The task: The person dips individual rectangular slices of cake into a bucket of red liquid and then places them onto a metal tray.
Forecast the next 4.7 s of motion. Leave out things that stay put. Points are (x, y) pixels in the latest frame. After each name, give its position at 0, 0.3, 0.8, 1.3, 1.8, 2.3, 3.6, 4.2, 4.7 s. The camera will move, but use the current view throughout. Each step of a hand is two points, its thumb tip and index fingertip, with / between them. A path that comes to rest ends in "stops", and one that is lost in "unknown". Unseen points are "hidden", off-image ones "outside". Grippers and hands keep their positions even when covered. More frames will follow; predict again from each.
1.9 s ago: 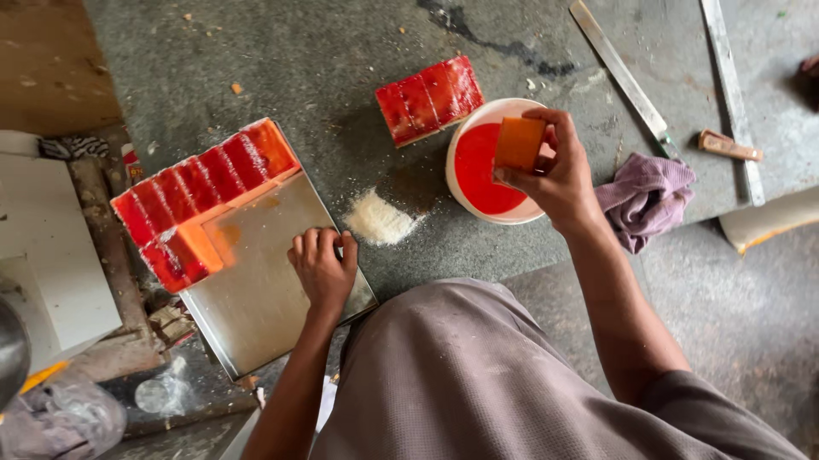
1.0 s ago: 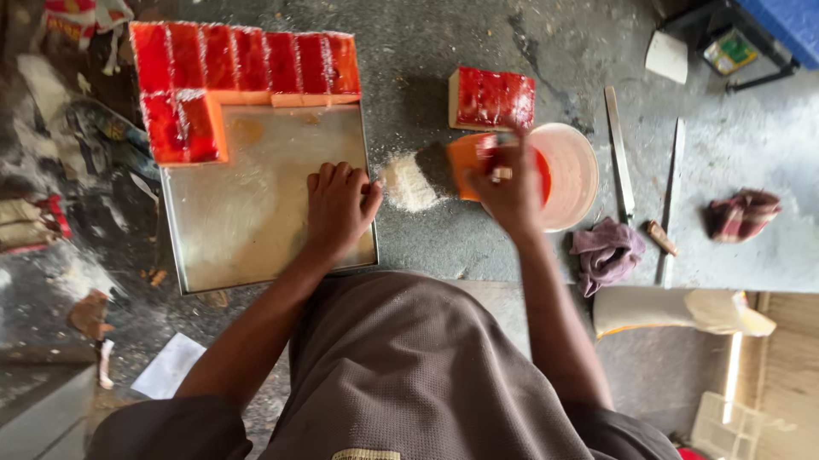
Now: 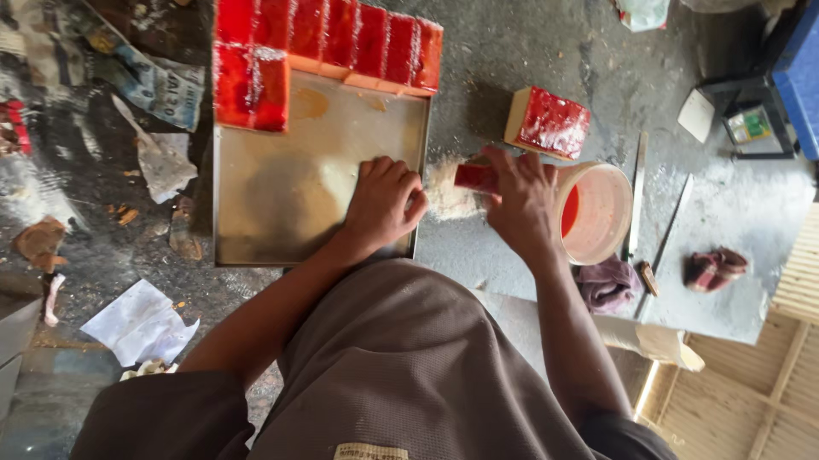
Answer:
red-glazed cake slice: (477, 178) (354, 113) (297, 102) (301, 88) stops
red-glazed cake slice: (527, 118) (527, 118) (527, 118) (505, 85) (575, 121) (549, 179) (530, 199) (528, 193) (535, 194)
left hand: (420, 194)/(410, 195) (414, 210)/(410, 183) (417, 202)/(407, 190) (400, 180)/(393, 183) (388, 177)/(382, 182) (385, 169)/(375, 176) (388, 173)/(379, 180) (392, 175)/(382, 181) (395, 175)/(385, 182)
right hand: (495, 193)/(482, 152) (358, 131)/(378, 75) (311, 152)/(322, 74) (478, 84)/(501, 48) (547, 129)/(567, 101) (524, 189)/(531, 177) (519, 200)/(546, 173) (514, 205)/(526, 192) (534, 213)/(531, 193)

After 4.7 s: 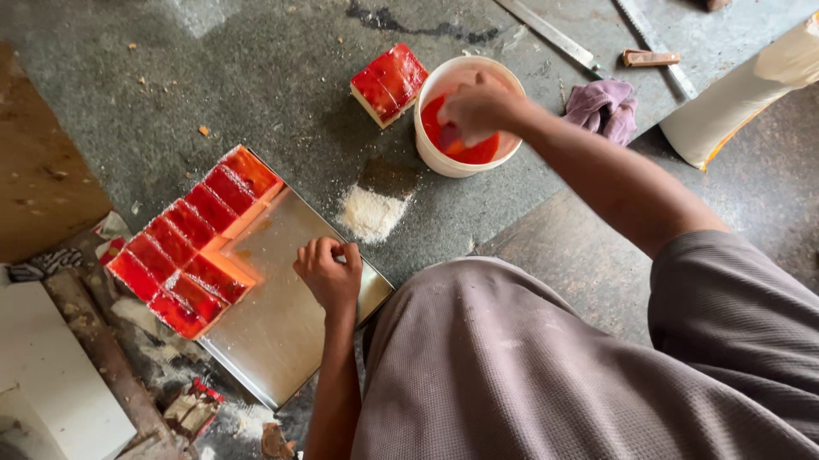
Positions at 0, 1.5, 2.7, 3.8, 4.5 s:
red-glazed cake slice: (452, 132) (486, 56) (366, 178) (269, 233) (223, 283)
left hand: (341, 244)/(340, 254) (344, 245)/(344, 254) (353, 240)/(349, 250) (352, 246)/(345, 256) (362, 247)/(345, 243)
right hand: (470, 142)/(455, 129) (472, 97)/(474, 25) (384, 186)/(358, 137) (306, 229)/(264, 190) (260, 289)/(203, 232)

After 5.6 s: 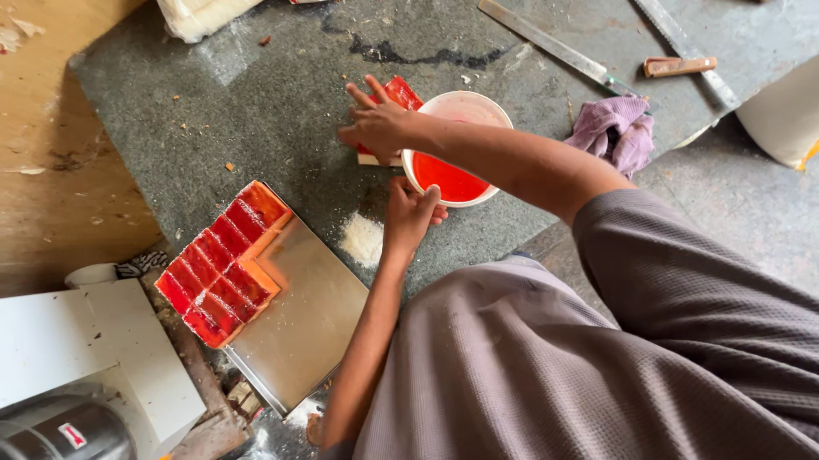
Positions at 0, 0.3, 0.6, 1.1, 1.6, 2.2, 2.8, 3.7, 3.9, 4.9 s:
red-glazed cake slice: (375, 144) (376, 155) (431, 104) (455, 157) (464, 175) (462, 179) (472, 179) (472, 184) (475, 181) (487, 145)
white plastic bucket: (457, 148) (475, 152) (486, 164) (474, 159) (479, 163) (477, 163) (480, 164) (473, 163) (473, 162) (463, 150)
left hand: (437, 185)/(421, 180) (448, 190)/(429, 182) (454, 195)/(436, 185) (447, 192)/(428, 185) (448, 196)/(428, 185) (449, 199)/(430, 185) (448, 198)/(432, 185) stops
right hand: (384, 161)/(345, 137) (375, 158)/(343, 152) (449, 123)/(424, 64) (472, 167)/(464, 145) (477, 186)/(463, 161) (479, 185)/(473, 140) (480, 187)/(483, 175) (492, 198)/(475, 164) (487, 206)/(477, 167) (484, 134)/(487, 97)

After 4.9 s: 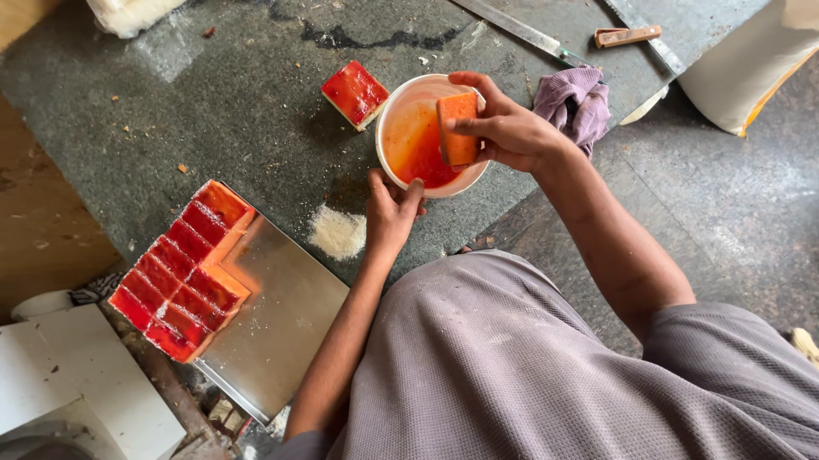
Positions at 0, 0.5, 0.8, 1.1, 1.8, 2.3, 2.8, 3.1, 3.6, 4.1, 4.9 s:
red-glazed cake slice: (459, 128) (446, 96) (407, 93) (386, 119) (353, 218) (320, 263) (300, 240) (308, 268) (230, 292) (236, 289) (211, 277)
red-glazed cake slice: (348, 100) (348, 100) (348, 100) (348, 100) (348, 100) (348, 100) (348, 100) (348, 100) (348, 100) (348, 100) (349, 130)
white plastic bucket: (435, 135) (426, 133) (413, 144) stops
left hand: (420, 180)/(400, 179) (415, 175)/(401, 180) (372, 207)/(370, 208) (323, 236)/(318, 239) (313, 260)/(309, 263) (322, 262)/(318, 264) (317, 257)/(314, 257) (317, 257)/(313, 258) (316, 296)/(314, 296) (315, 296)/(311, 297) (299, 307)/(296, 312)
right hand: (455, 117)/(455, 79) (438, 136)/(436, 70) (425, 121)/(413, 53) (429, 130)/(409, 79) (399, 197)/(376, 139) (366, 243)/(346, 206) (358, 196)/(303, 176) (367, 219)/(323, 228) (290, 277)/(243, 243) (290, 272)/(250, 251) (352, 142)/(327, 99)

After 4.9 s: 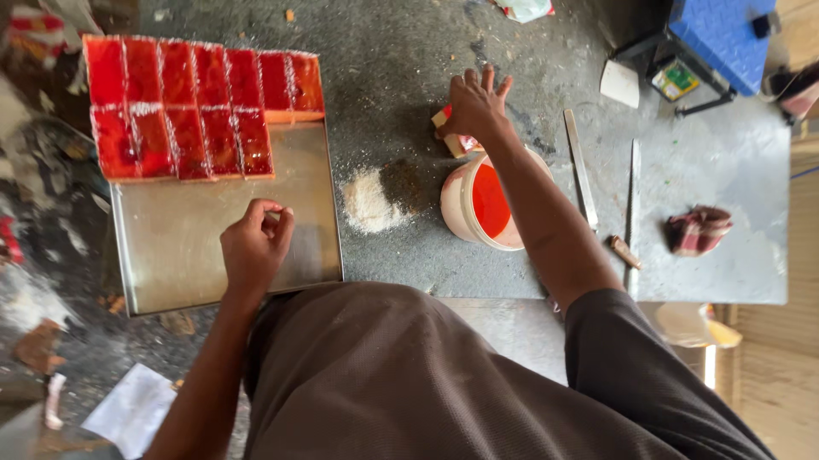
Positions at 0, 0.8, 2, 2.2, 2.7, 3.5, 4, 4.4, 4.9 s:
red-glazed cake slice: (454, 130) (616, 219) (568, 237) (539, 234) (533, 221) (494, 231) (504, 220) (514, 217) (500, 230)
white plastic bucket: (495, 199) (543, 193) (539, 229) (520, 235) (544, 237) (540, 234) (534, 224) (533, 220) (536, 228)
left hand: (288, 211)/(278, 211) (509, 202)/(485, 190) (504, 233)/(497, 209) (484, 239)/(473, 210) (500, 248)/(493, 218) (491, 242)/(480, 224) (487, 235)/(472, 218) stops
right hand: (434, 135)/(450, 90) (620, 212)/(621, 205) (524, 243)/(550, 216) (503, 242)/(521, 209) (503, 229)/(519, 206) (476, 238)/(494, 215) (490, 221)/(518, 219) (493, 238)/(517, 212) (502, 253)/(504, 226)

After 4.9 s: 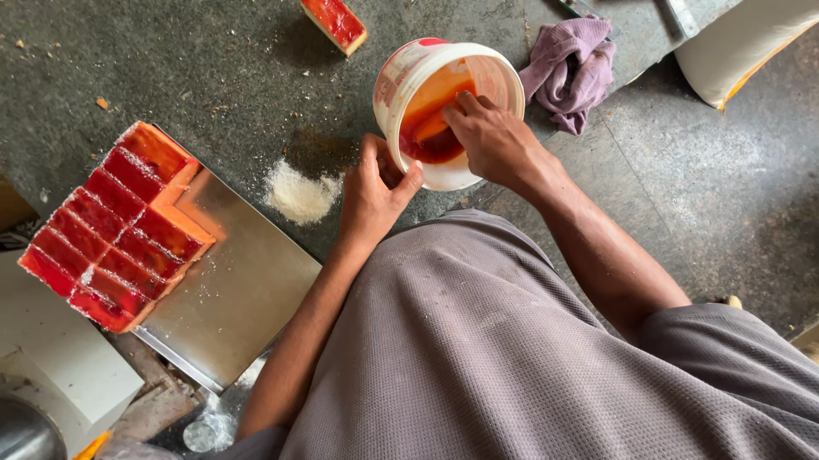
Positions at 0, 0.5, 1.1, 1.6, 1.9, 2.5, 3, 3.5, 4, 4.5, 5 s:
red-glazed cake slice: (442, 128) (447, 121) (440, 117) (433, 106) (440, 105) (467, 77) (476, 50) (462, 68) (385, 167) (389, 143) (362, 173)
white plastic bucket: (449, 114) (464, 115) (459, 116) (458, 106) (459, 98) (456, 81) (452, 91) (452, 83) stops
left hand: (421, 164)/(394, 152) (423, 162)/(399, 152) (426, 162)/(400, 157) (427, 156)/(403, 152) (437, 150)/(413, 150) (421, 133)/(398, 139) (419, 137)/(399, 146) (371, 152)/(365, 157) (318, 201)/(317, 204) (314, 215)/(310, 224) (314, 227)/(310, 233)
right hand: (472, 141)/(450, 113) (476, 145)/(450, 121) (423, 141)/(415, 116) (432, 126)/(429, 91) (437, 116)/(441, 78) (480, 55)/(470, 31) (463, 85)/(452, 7) (459, 94)/(434, 36) (389, 163)/(353, 178) (389, 156)/(386, 81) (372, 189)/(339, 127)

